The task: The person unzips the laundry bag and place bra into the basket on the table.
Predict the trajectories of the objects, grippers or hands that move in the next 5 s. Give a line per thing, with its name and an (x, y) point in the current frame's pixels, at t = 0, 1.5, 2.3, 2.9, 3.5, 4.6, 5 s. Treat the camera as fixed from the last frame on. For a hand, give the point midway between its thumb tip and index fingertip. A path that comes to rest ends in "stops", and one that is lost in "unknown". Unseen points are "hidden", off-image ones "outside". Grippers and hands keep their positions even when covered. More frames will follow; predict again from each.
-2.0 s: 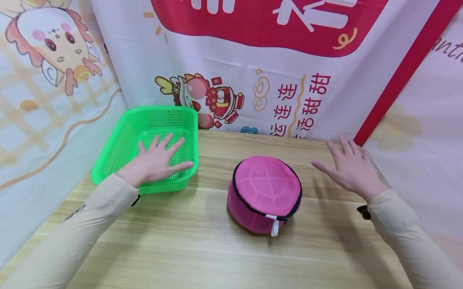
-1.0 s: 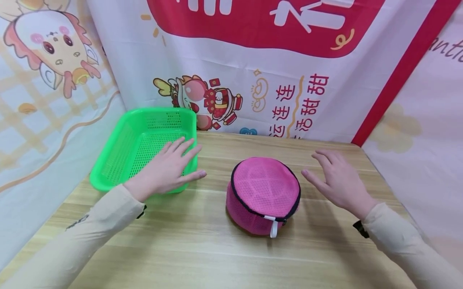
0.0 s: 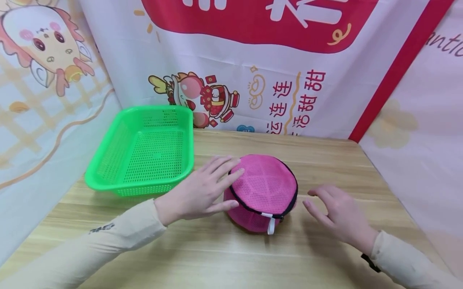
left hand: (237, 186) (264, 203) (265, 200) (262, 201) (261, 206) (260, 206) unknown
right hand: (303, 198) (278, 224) (275, 217) (275, 219) (274, 218) (271, 223) (271, 223)

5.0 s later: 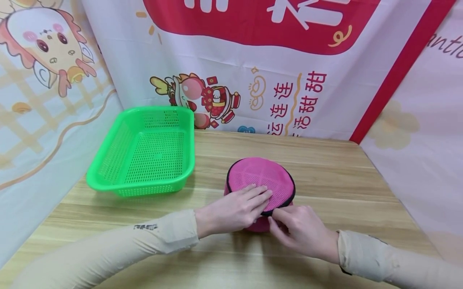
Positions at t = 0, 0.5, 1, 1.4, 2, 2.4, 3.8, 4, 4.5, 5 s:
right hand: (272, 223) (272, 224) (274, 222) (268, 223) (262, 223) (262, 223) (267, 221) (267, 220) (263, 216) (265, 211)

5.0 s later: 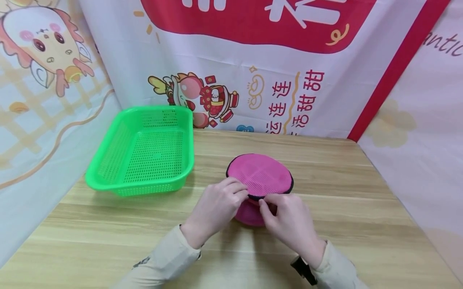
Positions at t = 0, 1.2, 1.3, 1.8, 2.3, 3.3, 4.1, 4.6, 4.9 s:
left hand: (243, 194) (246, 188) (246, 187) (245, 187) (244, 187) (252, 190) (248, 189) (255, 191) (252, 192)
right hand: (264, 209) (259, 198) (260, 198) (259, 197) (264, 197) (256, 197) (261, 194) (258, 199) (255, 201)

